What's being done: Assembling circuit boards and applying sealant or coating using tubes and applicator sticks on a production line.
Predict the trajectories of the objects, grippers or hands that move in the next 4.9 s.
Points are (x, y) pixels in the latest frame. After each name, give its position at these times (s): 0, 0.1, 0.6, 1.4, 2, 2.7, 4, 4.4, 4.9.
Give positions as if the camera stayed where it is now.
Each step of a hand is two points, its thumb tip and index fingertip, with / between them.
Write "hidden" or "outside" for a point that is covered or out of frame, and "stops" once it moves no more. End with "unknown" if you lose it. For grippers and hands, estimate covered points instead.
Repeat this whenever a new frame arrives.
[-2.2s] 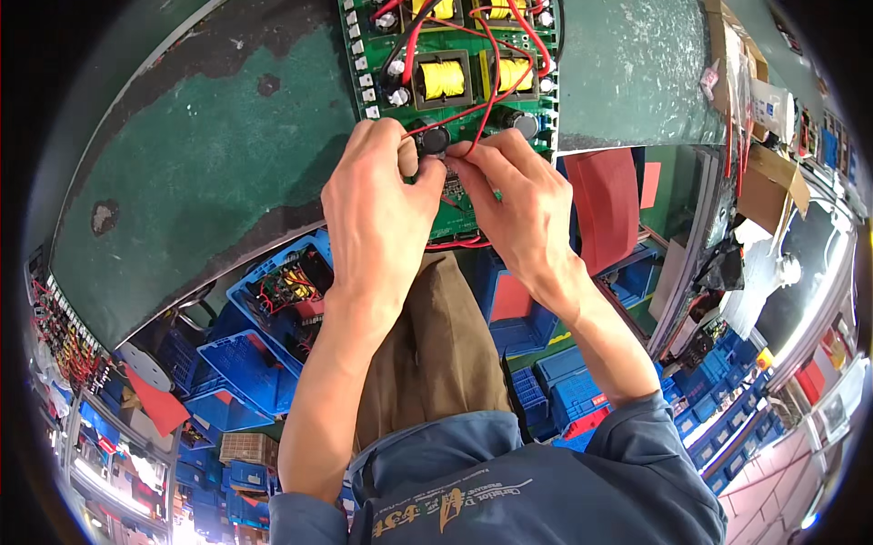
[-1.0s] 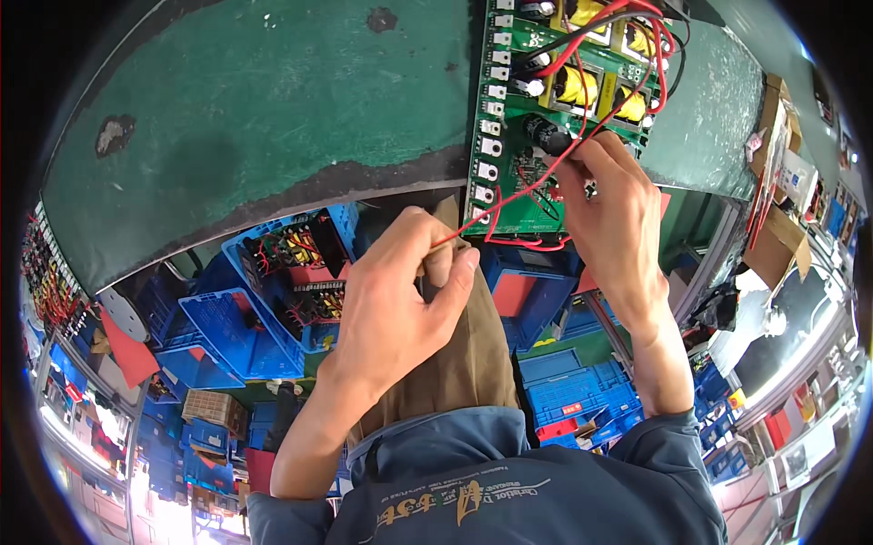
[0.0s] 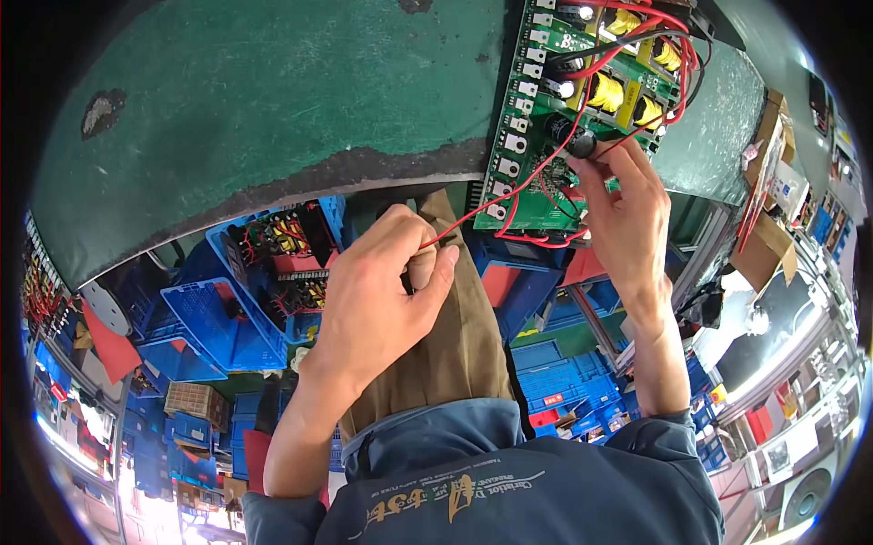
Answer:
left hand: (442, 255)/(422, 251) (440, 254)/(420, 250) (455, 301)/(451, 307) (492, 327)/(494, 311) (462, 225)/(457, 217) (402, 114)/(399, 106) (397, 120)/(395, 116) (407, 120)/(402, 117) (413, 127)/(413, 125)
right hand: (576, 161)/(585, 152) (574, 162)/(581, 154) (568, 154)/(575, 138) (533, 309)/(540, 296) (589, 201)/(604, 194) (558, 166)/(568, 160) (549, 164)/(556, 155) (557, 155)/(570, 153) (556, 165)/(567, 157)

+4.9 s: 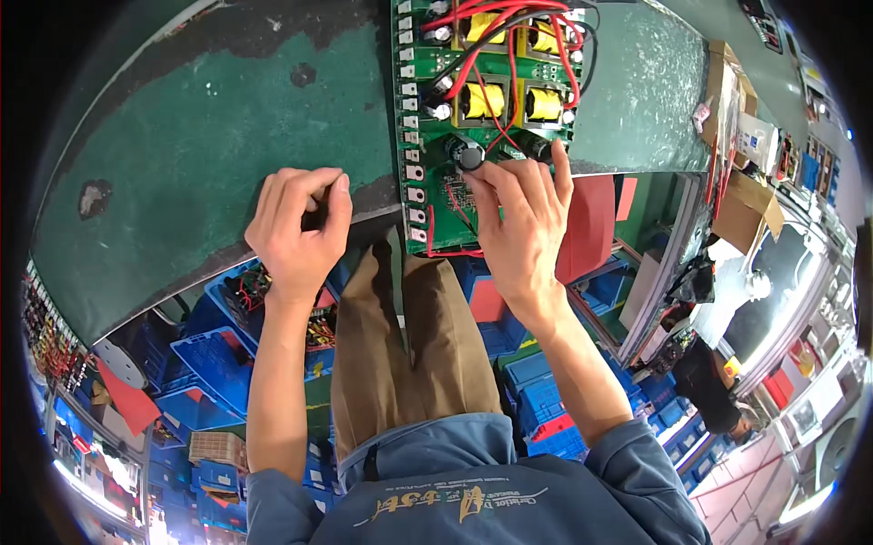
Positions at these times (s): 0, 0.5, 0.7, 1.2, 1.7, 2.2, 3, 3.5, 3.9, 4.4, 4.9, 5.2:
small white and pink sealant tube: (701, 114) (701, 114) (701, 114) (701, 114) (701, 114) (697, 111) (663, 139) (496, 211) (496, 211) (500, 210) (510, 209) (550, 199)
left hand: (335, 177)/(331, 178) (338, 186)/(333, 182) (339, 186)/(333, 182) (321, 185)/(319, 181) (313, 166)/(306, 167) (325, 160)/(315, 161) (291, 166)/(280, 165) (303, 159)/(291, 156) (303, 160)/(292, 159) (305, 159)/(293, 156) stops
right hand: (472, 179)/(477, 169) (477, 188)/(485, 176) (475, 188)/(483, 177) (477, 192)/(485, 169) (671, 139)/(685, 134) (682, 114)/(691, 120) (648, 147)/(649, 142) (486, 225)/(503, 205) (489, 223)/(499, 205) (488, 222)/(503, 205) (496, 215)/(510, 195) (533, 212)/(542, 193)

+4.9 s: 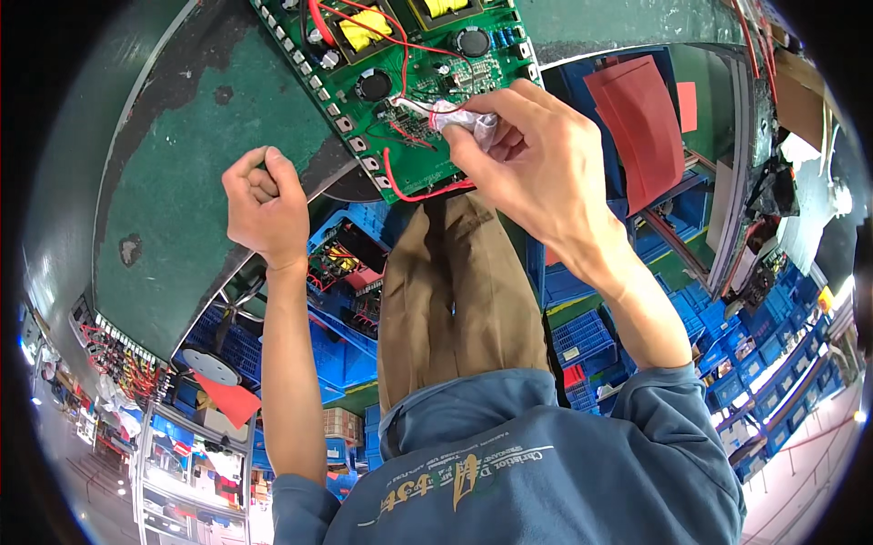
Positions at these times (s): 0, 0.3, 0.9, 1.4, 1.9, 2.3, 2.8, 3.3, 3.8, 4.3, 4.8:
green circuit board with yellow transformers and red wires: (409, 38) (409, 38) (409, 38) (409, 38) (423, 37) (418, 29) outside outside outside (467, 7) outside
small white and pink sealant tube: (454, 119) (476, 86) outside hidden hidden hidden hidden hidden hidden hidden hidden
left hand: (272, 151)/(260, 154) (277, 148)/(266, 151) (280, 157)/(275, 161) (273, 129)/(264, 129) outside outside outside/(242, 13) unknown
right hand: (456, 131)/(469, 104) (480, 112)/(491, 86) outside (662, 46)/(679, 30) (510, 145)/(510, 140) (543, 115)/(552, 115) outside (648, 28)/(626, 47) (618, 30)/(614, 60) (640, 20)/(627, 44) (645, 4)/(645, 13)

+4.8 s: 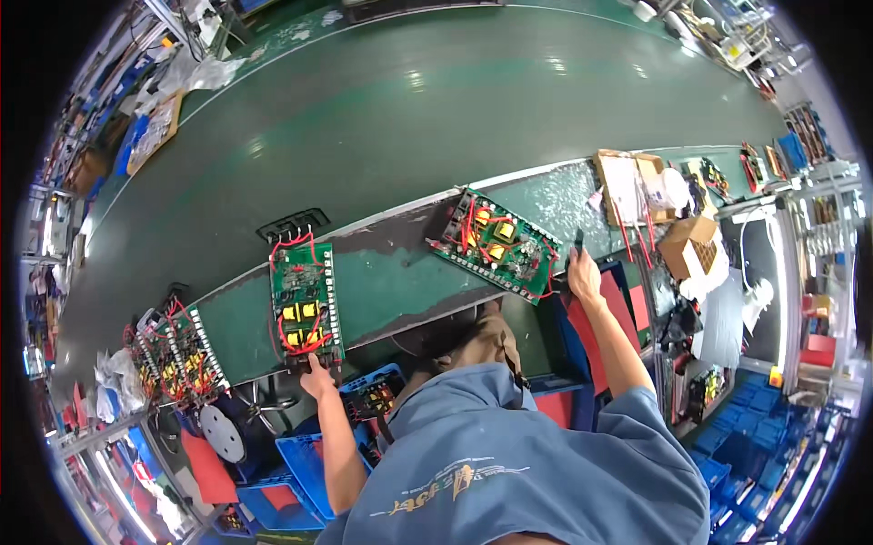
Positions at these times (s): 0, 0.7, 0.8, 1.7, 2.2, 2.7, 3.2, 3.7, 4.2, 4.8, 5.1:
green circuit board with yellow transformers and red wires: (498, 245) (503, 253) (506, 253) (535, 224) (549, 227) (549, 236) (556, 243) (557, 245) (536, 251) (536, 245) (529, 240)
long red-handled brush: (621, 229) (621, 229) (621, 229) (621, 229) (621, 229) (646, 211) (645, 207) (649, 217) (654, 223) (640, 242) (629, 259)
left hand: (309, 349)/(313, 351) (449, 221)/(438, 222) (452, 221)/(443, 223) (462, 238)/(442, 202) (504, 239)/(479, 194) (512, 251)/(476, 214) (515, 269)/(481, 229) (519, 280)/(486, 233) (489, 289)/(455, 238) (497, 258)/(452, 224) (485, 238)/(460, 215)
right hand: (572, 252)/(577, 254) (555, 282)/(559, 274) (554, 286)/(557, 278) (585, 276)/(587, 256) (617, 278)/(619, 278) (650, 220)/(651, 215) (648, 209)/(650, 205) (663, 218)/(657, 218) (675, 237)/(664, 235) (666, 259)/(660, 254) (654, 275)/(649, 269)

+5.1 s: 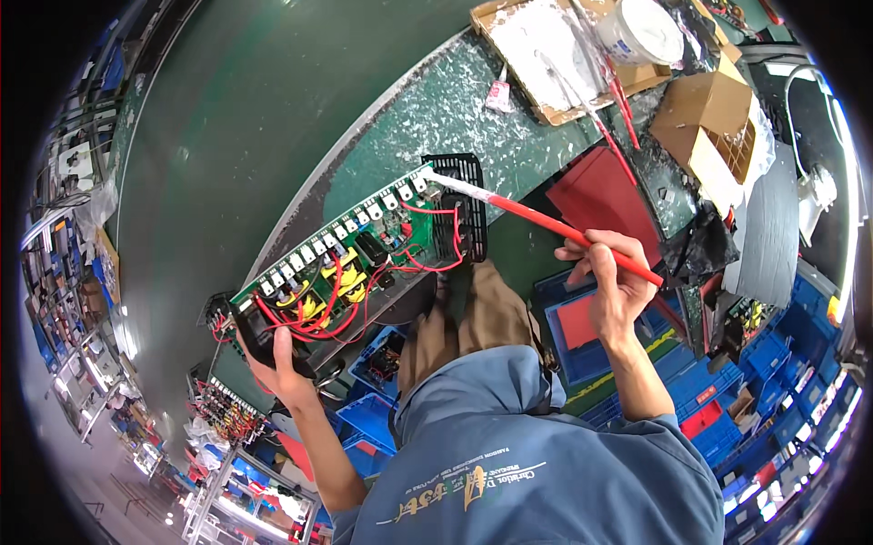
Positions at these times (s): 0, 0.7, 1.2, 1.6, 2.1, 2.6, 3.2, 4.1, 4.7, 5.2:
long red-handled brush: (540, 219) (532, 230) (508, 240) (500, 236) (482, 254) (531, 213) (564, 83) (509, 228) (541, 207) (577, 62)
left hand: (273, 331)/(249, 305) (266, 327)/(250, 299) (268, 328)/(248, 301) (271, 330)/(251, 302) (273, 330)/(252, 307) (275, 328)/(246, 313) (282, 338)/(248, 317) (281, 338)/(249, 318) (277, 331)/(245, 313) (281, 314)/(246, 299)
right hand: (598, 247)/(588, 232) (580, 261)/(573, 246) (549, 265)/(540, 248) (535, 257)/(524, 243) (523, 273)/(510, 261) (586, 244)/(573, 226) (571, 93)/(573, 82) (575, 240)/(553, 227) (613, 240)/(594, 220) (586, 76)/(584, 62)

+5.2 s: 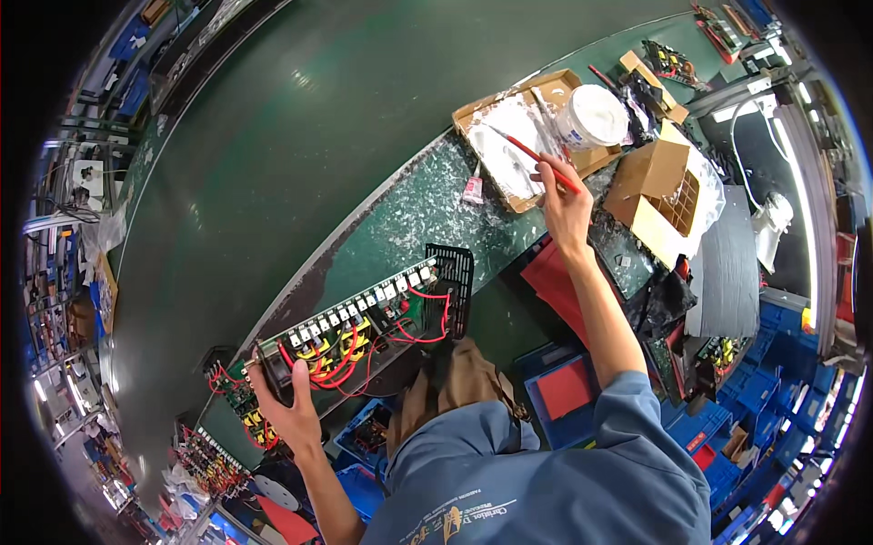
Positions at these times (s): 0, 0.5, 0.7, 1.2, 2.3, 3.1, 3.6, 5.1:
long red-handled brush: (533, 155) (524, 201) (482, 288) (476, 316) (452, 327) (551, 218) (563, 189) (452, 337)
left hand: (291, 364)/(259, 349) (299, 358)/(271, 349) (294, 352)/(269, 345) (295, 349)/(262, 339) (294, 354)/(266, 349) (292, 360)/(259, 354) (295, 364)/(264, 357) (298, 366)/(274, 361)
right hand: (540, 169)/(538, 156) (563, 209)/(547, 205) (534, 297)/(515, 284) (517, 325)/(501, 317) (485, 336)/(470, 326) (553, 230)/(553, 218) (592, 201)/(579, 197) (492, 342)/(474, 336)

